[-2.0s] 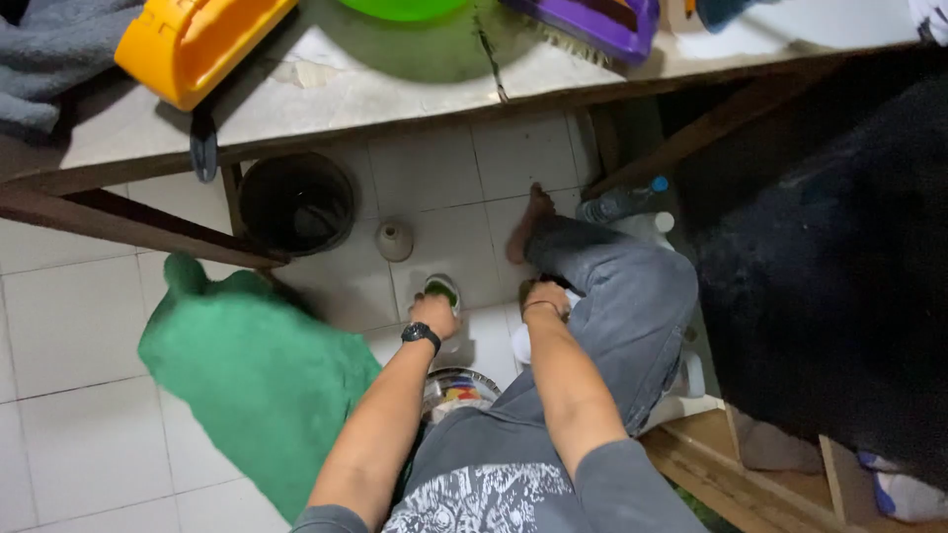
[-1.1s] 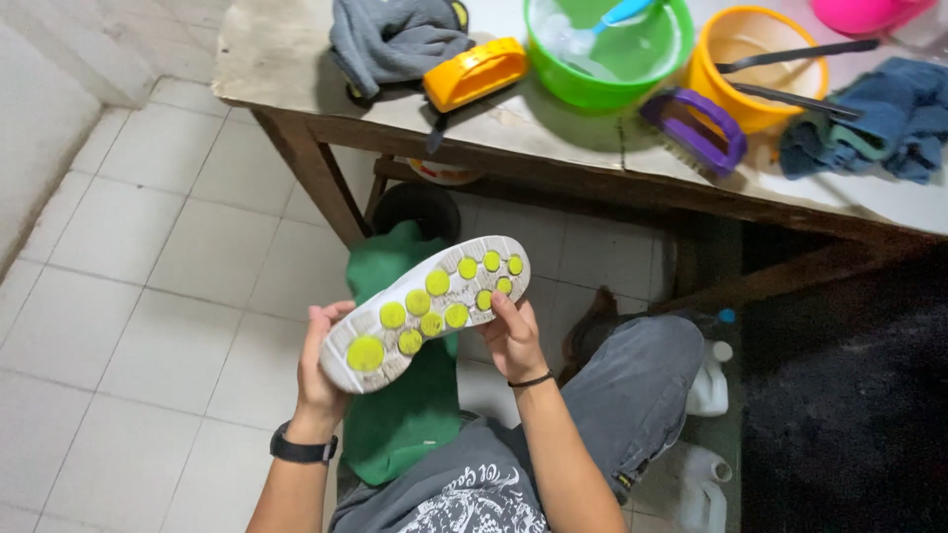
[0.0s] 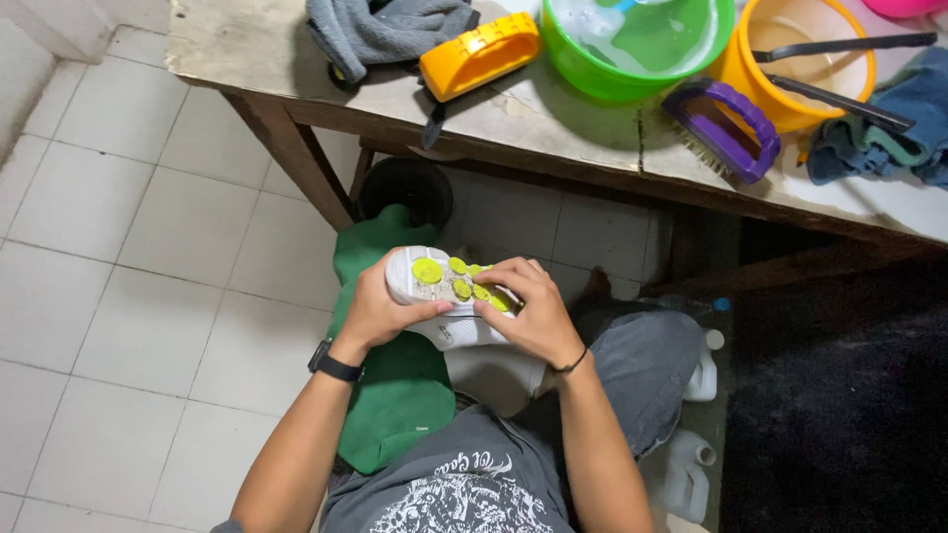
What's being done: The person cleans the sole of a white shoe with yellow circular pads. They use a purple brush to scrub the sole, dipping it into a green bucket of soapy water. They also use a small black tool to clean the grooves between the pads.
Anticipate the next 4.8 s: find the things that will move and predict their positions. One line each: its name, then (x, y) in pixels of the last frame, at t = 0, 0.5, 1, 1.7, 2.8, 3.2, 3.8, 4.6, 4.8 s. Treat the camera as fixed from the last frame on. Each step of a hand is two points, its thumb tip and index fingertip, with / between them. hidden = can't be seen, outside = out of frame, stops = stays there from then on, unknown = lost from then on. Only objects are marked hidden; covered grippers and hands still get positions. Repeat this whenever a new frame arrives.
white shoe with yellow sole pads: (456, 296) (476, 297) (479, 299) (467, 283) (472, 270) (474, 271) (467, 266) (463, 264) (473, 266)
left hand: (454, 311)/(428, 257) (466, 306)/(445, 262) (470, 321)/(458, 255) (462, 323)/(446, 249) (472, 299)/(470, 253) (473, 302)/(471, 255) (468, 309)/(448, 245) (474, 304)/(462, 242) (479, 304)/(467, 243)
right hand: (477, 305)/(474, 281) (511, 279)/(514, 259) (508, 280)/(505, 275) (490, 306)/(489, 276) (494, 288)/(535, 257) (489, 294)/(515, 259) (519, 279)/(559, 242) (502, 365)/(519, 348) (561, 281)/(610, 241)

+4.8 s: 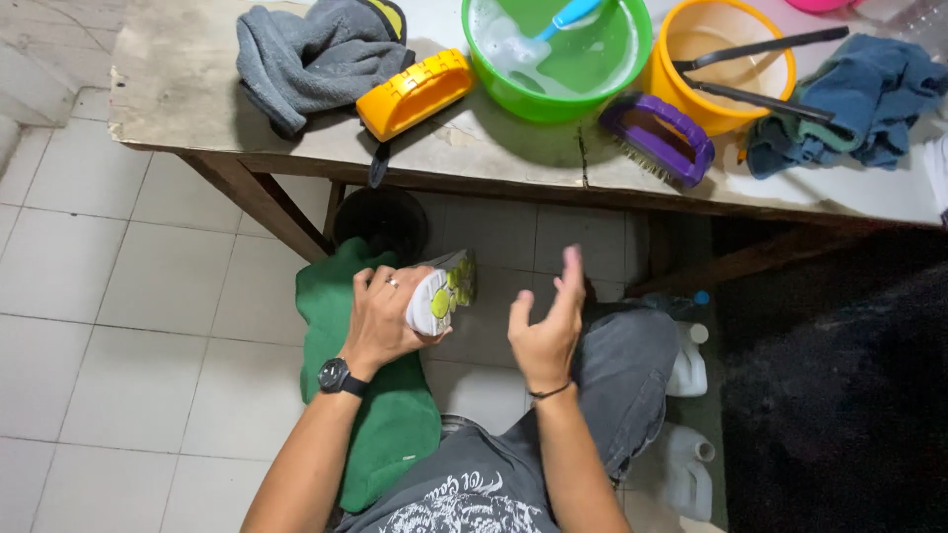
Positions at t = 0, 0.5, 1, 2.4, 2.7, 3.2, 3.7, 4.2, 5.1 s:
white shoe with yellow sole pads: (441, 292) (413, 287) (371, 289) (374, 286) (359, 287) (367, 286) (393, 301) (395, 300) (377, 301)
purple scrub brush: (658, 139) (658, 139) (658, 139) (778, 57) (746, 58) (711, 63) (718, 50) (718, 51) (448, 249)
left hand: (452, 329)/(433, 271) (391, 342)/(356, 266) (348, 348)/(293, 266) (328, 307)/(317, 281) (294, 303)/(325, 280) (346, 326)/(296, 299) (386, 351)/(349, 290) (385, 353)/(341, 290) (371, 350)/(339, 305)
right hand: (531, 296)/(572, 253) (514, 312)/(532, 301) (507, 308)/(506, 293) (773, 23)/(810, 6) (747, 28)/(762, 16) (704, 51)/(721, 40) (745, 11)/(757, 12) (743, 21)/(747, 25) (435, 239)/(445, 237)

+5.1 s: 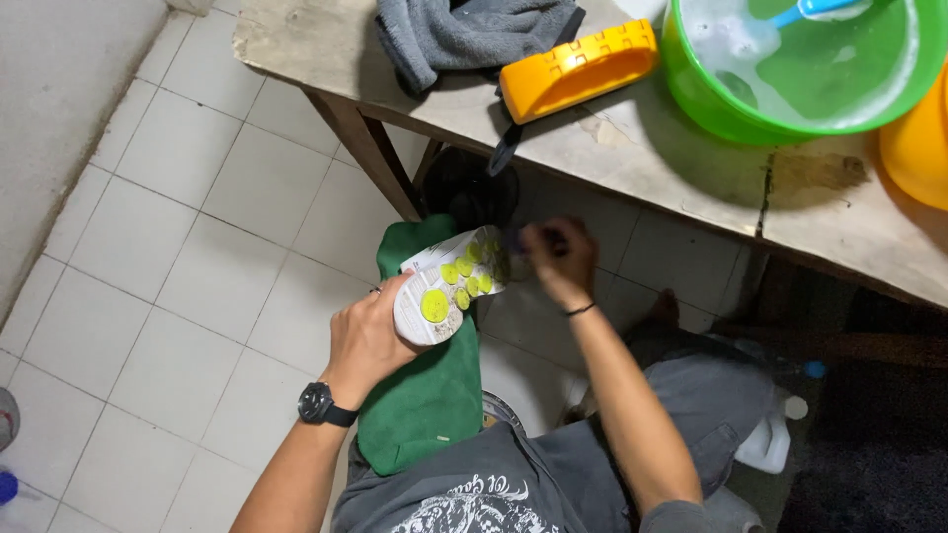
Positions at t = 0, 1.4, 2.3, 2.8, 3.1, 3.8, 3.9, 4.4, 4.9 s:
white shoe with yellow sole pads: (450, 284) (425, 291) (439, 296) (446, 292) (441, 283) (451, 271) (440, 263) (434, 264) (400, 268)
purple scrub brush: (536, 240) (464, 282) (468, 282) (496, 269) (499, 273) (518, 256) (471, 294) (531, 260) (487, 293)
left hand: (433, 334)/(412, 278) (404, 336)/(392, 289) (422, 333)/(413, 289) (423, 329)/(414, 290) (424, 327)/(403, 285) (418, 309)/(409, 257) (420, 305)/(411, 253) (390, 298)/(393, 242) (359, 312)/(360, 252)
right hand: (528, 231)/(539, 230) (440, 295)/(467, 287) (450, 278)/(472, 284) (483, 262)/(500, 266) (476, 280)/(496, 278) (499, 251)/(521, 256) (445, 310)/(477, 298) (515, 251)/(534, 259) (468, 299)/(491, 297)

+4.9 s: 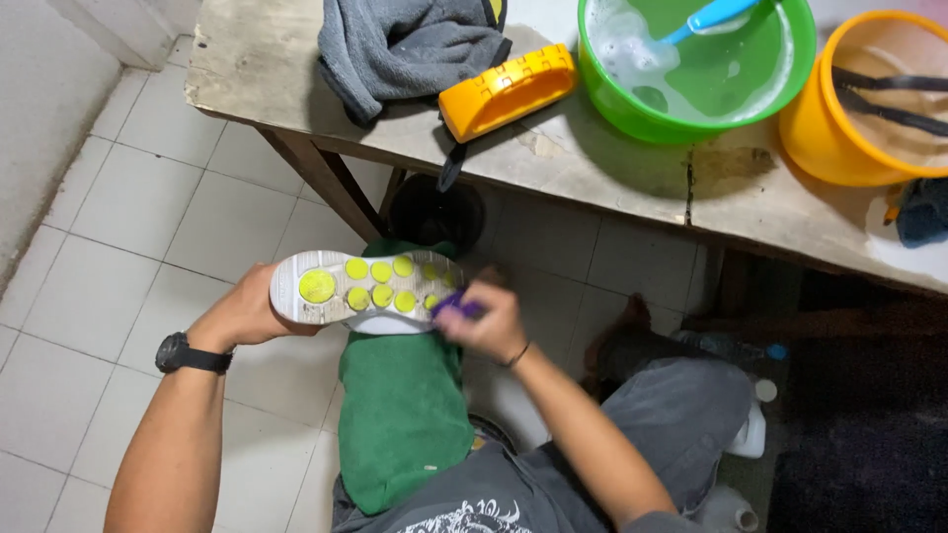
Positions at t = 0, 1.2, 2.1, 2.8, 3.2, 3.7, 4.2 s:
white shoe with yellow sole pads: (369, 290) (393, 307) (393, 308) (388, 325) (390, 319) (389, 316) (385, 311)
purple scrub brush: (458, 306) outside outside (418, 348) (486, 302) (467, 330) (466, 340)
left hand: (330, 336)/(328, 277) (354, 363)/(350, 289) (367, 367)/(347, 285) (369, 369)/(351, 319) (365, 362)/(346, 313) (357, 362)/(345, 305) (354, 353)/(344, 302)
right hand: (440, 314)/(462, 310) outside outside (397, 359)/(437, 362) (478, 292)/(496, 302) (455, 330)/(482, 337) (449, 337)/(481, 350)

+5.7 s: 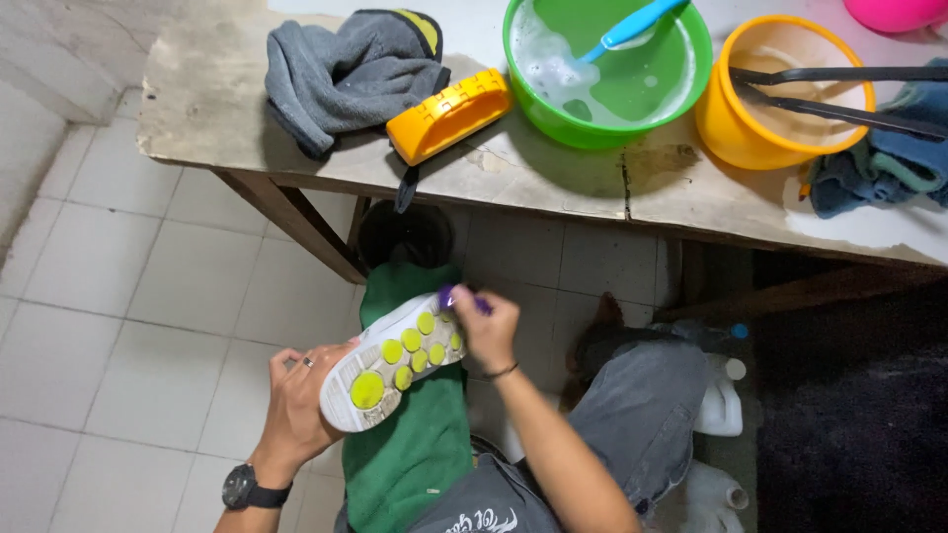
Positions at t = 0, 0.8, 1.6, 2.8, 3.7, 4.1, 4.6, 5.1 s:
white shoe with yellow sole pads: (396, 361) (405, 357) (405, 344) (408, 333) (398, 335) (404, 333) (420, 333) (445, 341)
purple scrub brush: (464, 301) (437, 329) (444, 318) (411, 353) (394, 397) (428, 341) (416, 372) (466, 304)
left hand: (369, 399)/(351, 345) (393, 389)/(383, 352) (392, 385)/(382, 348) (392, 388)/(381, 343) (380, 376)/(365, 335) (385, 379)/(370, 331) (402, 366)/(422, 301) (408, 363)/(430, 304)
right hand: (456, 291)/(461, 316) (423, 324)/(441, 343) (428, 315)/(447, 335) (390, 350)/(421, 365) (365, 421)/(411, 411) (406, 348)/(439, 351) (390, 401)/(435, 381) (443, 313)/(482, 310)

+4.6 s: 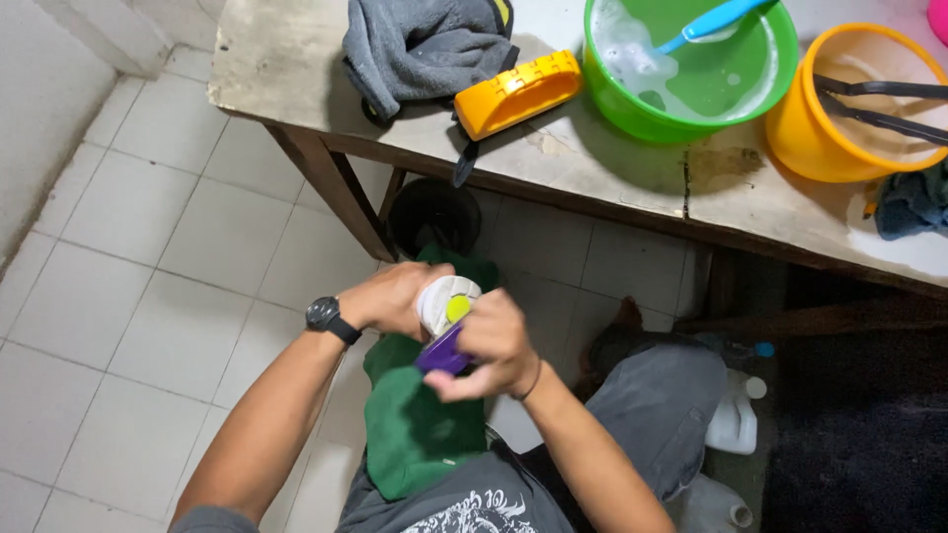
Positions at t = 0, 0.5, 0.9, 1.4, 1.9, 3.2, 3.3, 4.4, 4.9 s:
white shoe with yellow sole pads: (453, 312) (474, 324) (461, 307) (476, 327) (454, 320) (438, 318) stops
purple scrub brush: (446, 349) (501, 290) (459, 333) (501, 281) (424, 362) (448, 342) (486, 312) (783, 182) (783, 182)
thin black brush: (884, 87) (884, 87) (884, 87) (884, 87) (884, 87) (884, 87) (884, 87) outside outside
left hand: (433, 343)/(457, 282) (436, 341)/(464, 286) (446, 342)/(471, 286) (440, 351)/(467, 286) (418, 359)/(414, 313) (411, 359)/(400, 314) (407, 358)/(398, 311) (424, 366)/(386, 311) (428, 367)/(389, 310)
right hand: (423, 373)/(467, 360) (482, 294)/(520, 296) (432, 354)/(477, 349) (487, 276)/(514, 284) (401, 373)/(444, 377) (430, 346)/(462, 356) (476, 311)/(495, 321) outside outside

